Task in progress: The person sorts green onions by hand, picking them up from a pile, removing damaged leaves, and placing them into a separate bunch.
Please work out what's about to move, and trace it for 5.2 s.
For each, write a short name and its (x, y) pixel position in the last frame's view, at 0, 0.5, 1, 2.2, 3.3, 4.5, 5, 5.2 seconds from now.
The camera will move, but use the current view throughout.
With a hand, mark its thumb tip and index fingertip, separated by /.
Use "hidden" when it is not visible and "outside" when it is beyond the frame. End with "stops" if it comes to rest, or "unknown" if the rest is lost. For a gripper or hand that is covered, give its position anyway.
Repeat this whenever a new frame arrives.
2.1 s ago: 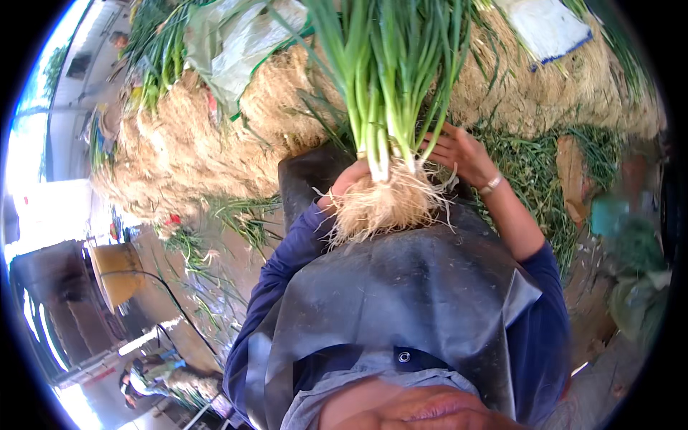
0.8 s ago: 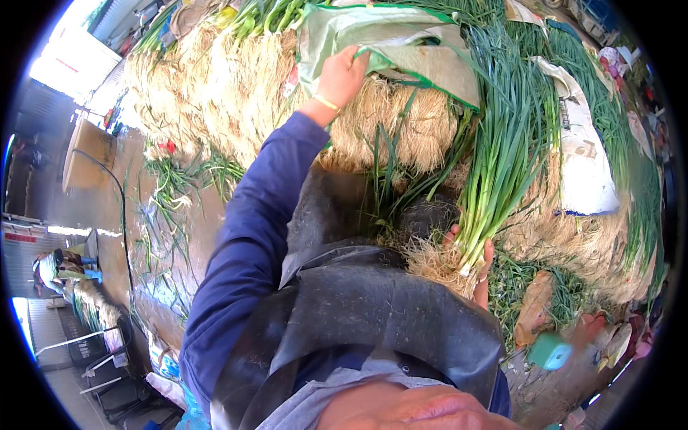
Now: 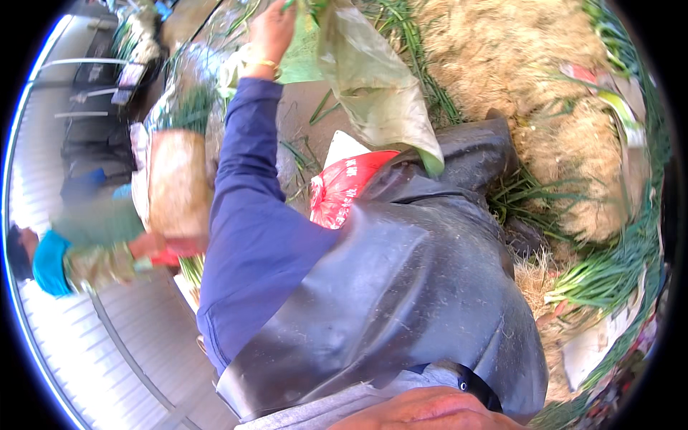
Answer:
large bunch of green onions: (591, 279) (586, 270) (586, 270) (583, 266) (571, 280) (573, 265) stops
green woven sack: (349, 70) (341, 35) (352, 90) (342, 88) (376, 119) (281, 21) (324, 97) (323, 103)
left hand: (292, 5)/(286, 7) outside (314, 69)/(306, 67) (384, 118)/(393, 110) (397, 159)/(402, 152) (283, 21)/(291, 7) (343, 141)/(344, 143) (347, 139)/(343, 142)
right hand: (568, 297)/(566, 277) (569, 299)/(567, 286) (571, 298)/(569, 288) (577, 286)/(576, 281) (579, 280)/(578, 283) (564, 269)/(564, 268) stops

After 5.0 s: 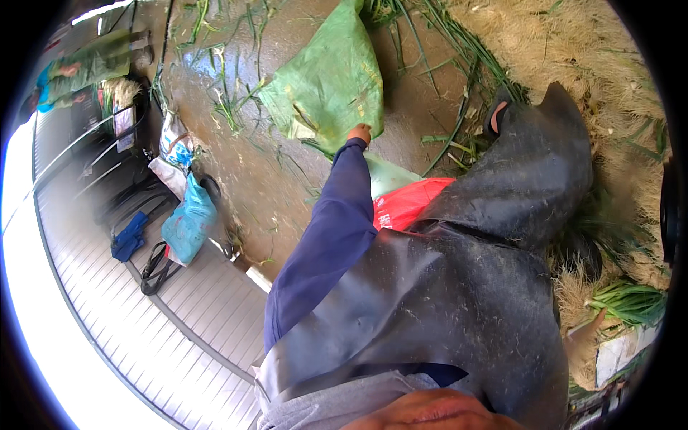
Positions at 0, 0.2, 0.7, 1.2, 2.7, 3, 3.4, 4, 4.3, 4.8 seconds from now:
large bunch of green onions: (616, 301) (618, 300) (616, 292) (604, 312) (232, 152) (257, 138) (196, 117) (299, 102) (320, 92) (331, 80)
green woven sack: (328, 84) (329, 92) (331, 109) (331, 109) (331, 109) (331, 109) (331, 109) (331, 109) (331, 109) (355, 67)
left hand: (369, 126)/(372, 126) (373, 123)/(369, 124) (626, 274)/(609, 247) (568, 299)/(564, 285) (249, 162)/(271, 133) (255, 139)/(274, 117) (204, 124)/(220, 98) (312, 124)/(328, 115) (343, 131)/(353, 133) (405, 101)/(389, 89)
right hand: (607, 310)/(610, 300) (610, 305)/(613, 295) (606, 286)/(603, 271) (592, 286)/(572, 258) (567, 213)/(570, 172) (591, 223)/(591, 202) (592, 225)/(595, 203) (585, 203)/(587, 185) (575, 212)/(579, 193) (549, 211)/(573, 190)

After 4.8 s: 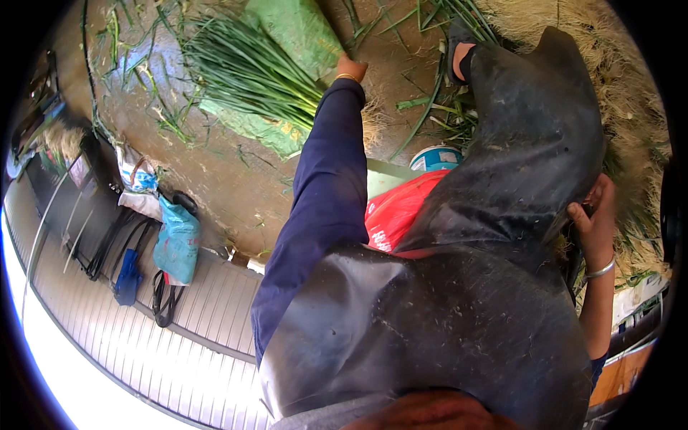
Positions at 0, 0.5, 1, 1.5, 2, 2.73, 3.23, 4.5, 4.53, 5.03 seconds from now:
green woven sack: (296, 45) (291, 48) (304, 48) (309, 27) (417, 1) stops
small bunch of green onions: hidden hidden hidden hidden hidden hidden hidden (649, 282) (647, 279) (629, 268)
left hand: (367, 61)/(344, 51) (330, 80)/(322, 79) (334, 72)/(316, 78) (386, 70)/(374, 68) (442, 17)/(439, 2) (435, 82)/(427, 69) (586, 158)/(586, 144) (617, 281)/(620, 274) (617, 282)/(619, 273) (598, 273)/(596, 269)
right hand: (568, 206)/(591, 174) (568, 206)/(594, 165) (571, 208)/(592, 167) (565, 212)/(596, 175) (556, 183)/(580, 156) (623, 261)/(623, 249) (630, 229)/(631, 249) (630, 283)/(627, 281) (627, 282)/(624, 279) (615, 282)/(615, 275)

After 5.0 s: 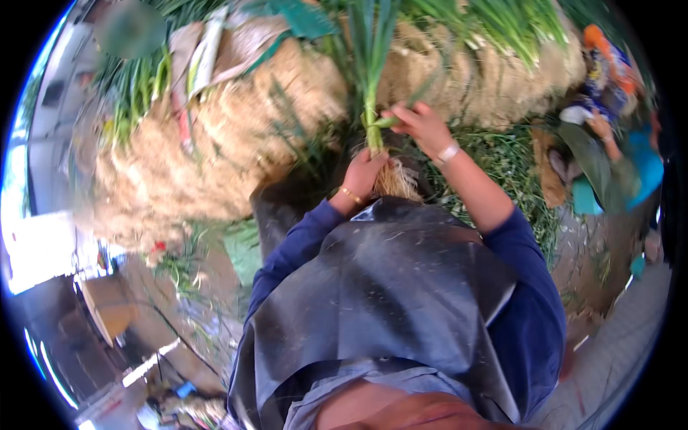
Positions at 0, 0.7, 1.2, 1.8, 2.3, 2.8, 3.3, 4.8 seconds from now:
small bunch of green onions: (372, 97) (381, 111) (368, 103) (361, 89) (374, 88) (343, 96) (323, 79) (369, 112)
left hand: (385, 154)/(387, 156) (367, 146)/(386, 170) (366, 150)/(378, 150) (373, 165)/(377, 161) (367, 144)/(394, 165) (350, 156)/(365, 149) (341, 127)/(355, 120) (379, 162)/(383, 160)
right hand: (397, 111)/(395, 113) (390, 101)/(372, 106) (469, 186)/(468, 188) (398, 149)/(397, 158) (390, 149)/(377, 143) (445, 122)/(447, 109) (393, 56)/(400, 56) (447, 170)/(445, 168)

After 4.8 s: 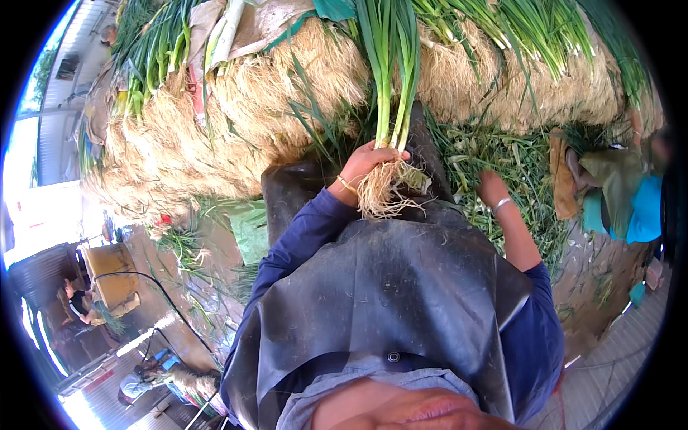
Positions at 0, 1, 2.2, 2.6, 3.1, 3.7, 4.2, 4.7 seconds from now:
small bunch of green onions: (391, 99) (388, 98) (412, 102) (411, 92) (393, 103) (331, 17) hidden (350, 94)
handful of green onions: hidden hidden hidden hidden hidden (511, 35) (451, 18) (430, 44)
left hand: (396, 151)/(400, 149) (396, 144)/(401, 145) (431, 160)/(433, 150) (423, 160)/(418, 148) (399, 155)/(414, 157) (254, 87)/(317, 77) unknown
right hand: (464, 169)/(462, 166) (432, 123)/(431, 124) (425, 114)/(425, 120) (452, 163)/(450, 169) (418, 116)/(410, 115) (513, 89)/(526, 72) (465, 35)/(456, 34) (449, 77)/(456, 68)

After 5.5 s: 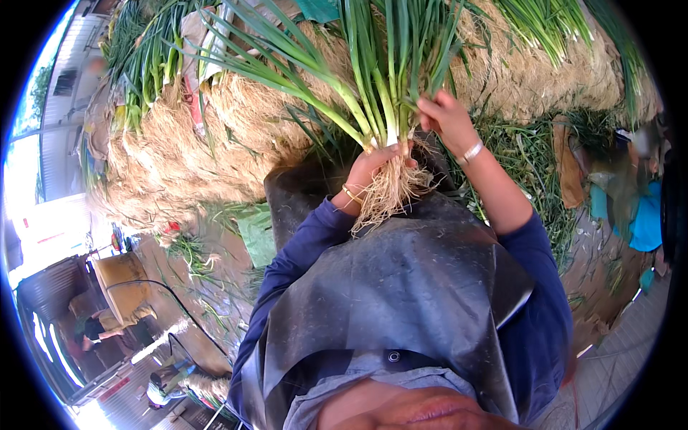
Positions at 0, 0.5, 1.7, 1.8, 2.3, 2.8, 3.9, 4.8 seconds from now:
small bunch of green onions: (374, 102) (372, 103) (371, 120) (371, 120) (374, 121) (373, 122) (356, 117) (351, 109)
handful of green onions: (421, 86) (423, 93) (410, 110) (410, 111) (406, 102) (405, 101) (403, 101) hidden
left hand: (395, 146)/(405, 143) (381, 138)/(393, 134) (378, 158)/(392, 163) (382, 158)/(396, 162) (398, 162)/(399, 161) (403, 167)/(404, 160) (373, 154)/(383, 141) (363, 157)/(376, 143)
right hand: (419, 103)/(421, 107) (494, 188)/(496, 183) (430, 159)/(435, 166) (418, 139)/(427, 142) (403, 131)/(419, 130) (388, 141)/(386, 131) (389, 117)/(394, 128) (394, 101)/(393, 106)

